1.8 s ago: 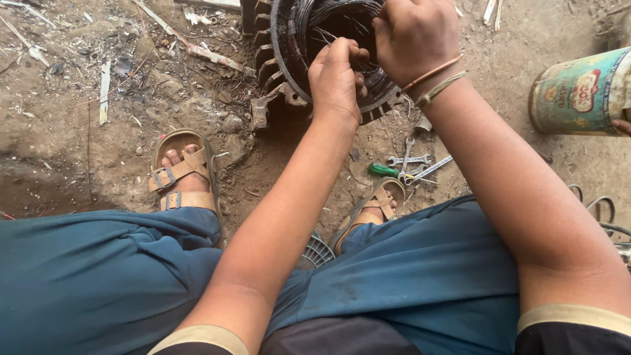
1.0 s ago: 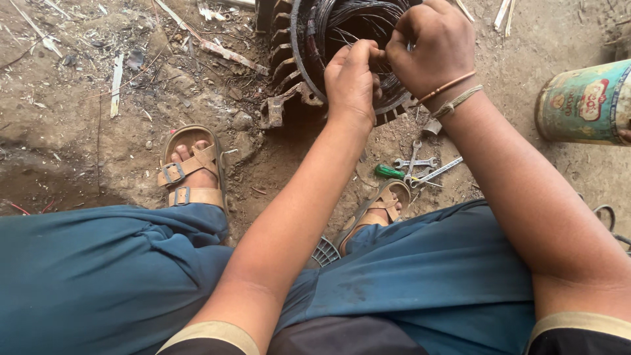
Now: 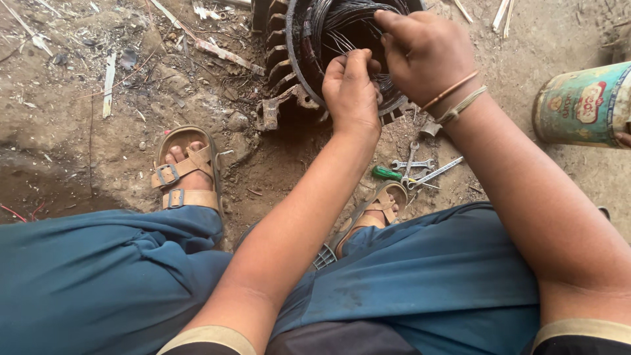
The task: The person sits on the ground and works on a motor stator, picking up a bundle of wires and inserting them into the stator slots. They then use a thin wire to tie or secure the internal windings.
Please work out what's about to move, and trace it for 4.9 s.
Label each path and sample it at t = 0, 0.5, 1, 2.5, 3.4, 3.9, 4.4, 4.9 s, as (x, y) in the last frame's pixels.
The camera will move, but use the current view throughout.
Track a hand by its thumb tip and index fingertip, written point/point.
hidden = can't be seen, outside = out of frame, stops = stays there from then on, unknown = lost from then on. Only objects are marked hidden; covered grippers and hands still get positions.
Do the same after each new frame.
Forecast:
left hand: (363, 50)/(362, 59) (364, 50)/(364, 57) (363, 48)/(364, 56) (365, 41)/(358, 54) (364, 40)/(359, 42) stops
right hand: (392, 38)/(383, 19) (389, 45)/(382, 22) (384, 44)/(384, 28) (396, 66)/(384, 39) (402, 34)/(408, 42) (400, 42)/(395, 36) (399, 44)/(394, 41) (397, 48)/(390, 43)

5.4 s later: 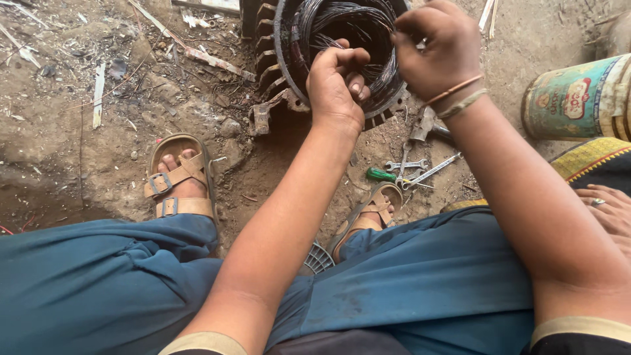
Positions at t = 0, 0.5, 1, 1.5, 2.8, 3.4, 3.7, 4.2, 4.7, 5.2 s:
left hand: (346, 51)/(343, 42) (347, 49)/(345, 42) (354, 41)/(348, 43) (360, 40)/(350, 45) (358, 39)/(352, 45) (360, 38)/(359, 57) stops
right hand: (400, 32)/(398, 32) (391, 43)/(397, 48) (388, 49)/(382, 43) (396, 52)/(388, 45) (391, 42)/(392, 39) (388, 63)/(378, 59) (391, 57)/(382, 58) (400, 43)/(400, 43) (398, 47)/(401, 46) (394, 31)/(394, 32)

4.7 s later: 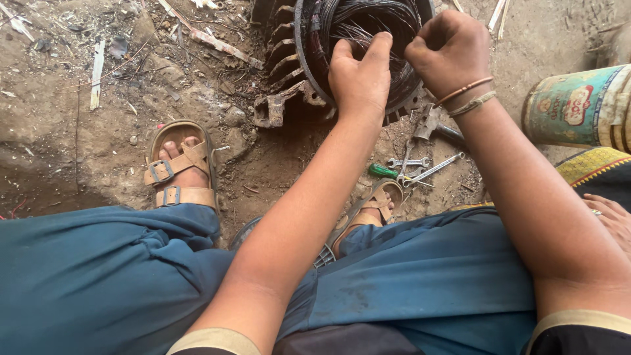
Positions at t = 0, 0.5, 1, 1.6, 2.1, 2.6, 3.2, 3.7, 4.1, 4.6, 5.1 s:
coiled bundle of dark wires: (367, 20) (361, 25) (365, 28) (363, 27) (359, 22) (366, 24) (361, 34) (358, 34) (358, 35) stops
right hand: (417, 44)/(420, 42) (418, 27)/(418, 28) (426, 11)/(426, 11) (410, 20)/(407, 17) (411, 10)/(406, 9) unknown

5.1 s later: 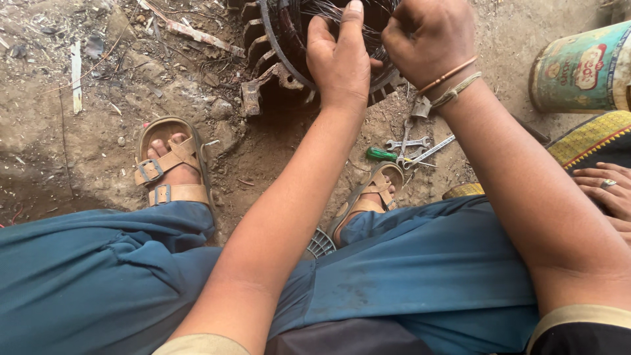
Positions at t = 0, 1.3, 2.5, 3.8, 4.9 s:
left hand: (353, 3)/(354, 21) (351, 14)/(354, 11) stops
right hand: (402, 27)/(401, 30) (406, 20)/(394, 19) (399, 32)/(387, 15) (393, 41)/(367, 5) (410, 33)/(393, 16)

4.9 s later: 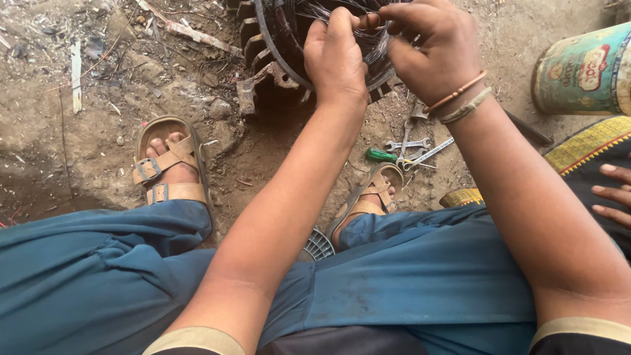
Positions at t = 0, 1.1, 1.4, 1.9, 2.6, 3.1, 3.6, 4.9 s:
coiled bundle of dark wires: (335, 12) (330, 14) (332, 10) outside outside outside outside outside
left hand: (346, 14)/(350, 24) (351, 17)/(357, 28) (355, 19)/(355, 33) (351, 16)/(353, 23) (350, 16)/(350, 19) (362, 5)/(358, 19) (364, 3)/(348, 12) (336, 1)/(344, 21)
right hand: (405, 33)/(388, 16) (397, 29)/(382, 24) (402, 35)/(386, 31) (391, 34)/(383, 26) (394, 32)/(378, 14) (390, 35)/(376, 14) (392, 37)/(381, 9) outside

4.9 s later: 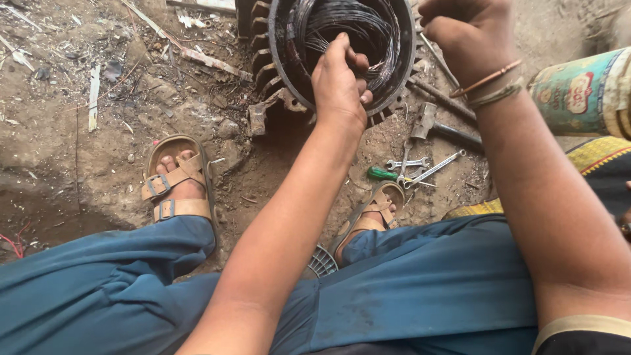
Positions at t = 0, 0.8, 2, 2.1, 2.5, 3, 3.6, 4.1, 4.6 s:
left hand: (341, 34)/(348, 52) (354, 40)/(356, 44) (359, 36)/(361, 44) (360, 37)/(359, 42) (345, 34)/(352, 49) (348, 33)/(353, 49) (349, 34)/(355, 50) (349, 31)/(357, 46) (366, 30)/(364, 54)
right hand: (432, 27)/(424, 12) (381, 45)/(374, 40) (389, 63)/(376, 50) (387, 65)/(374, 51) (393, 37)/(392, 29) (389, 35)/(390, 36) (384, 47)/(390, 47) (386, 53)/(373, 35) (400, 64)/(382, 44)

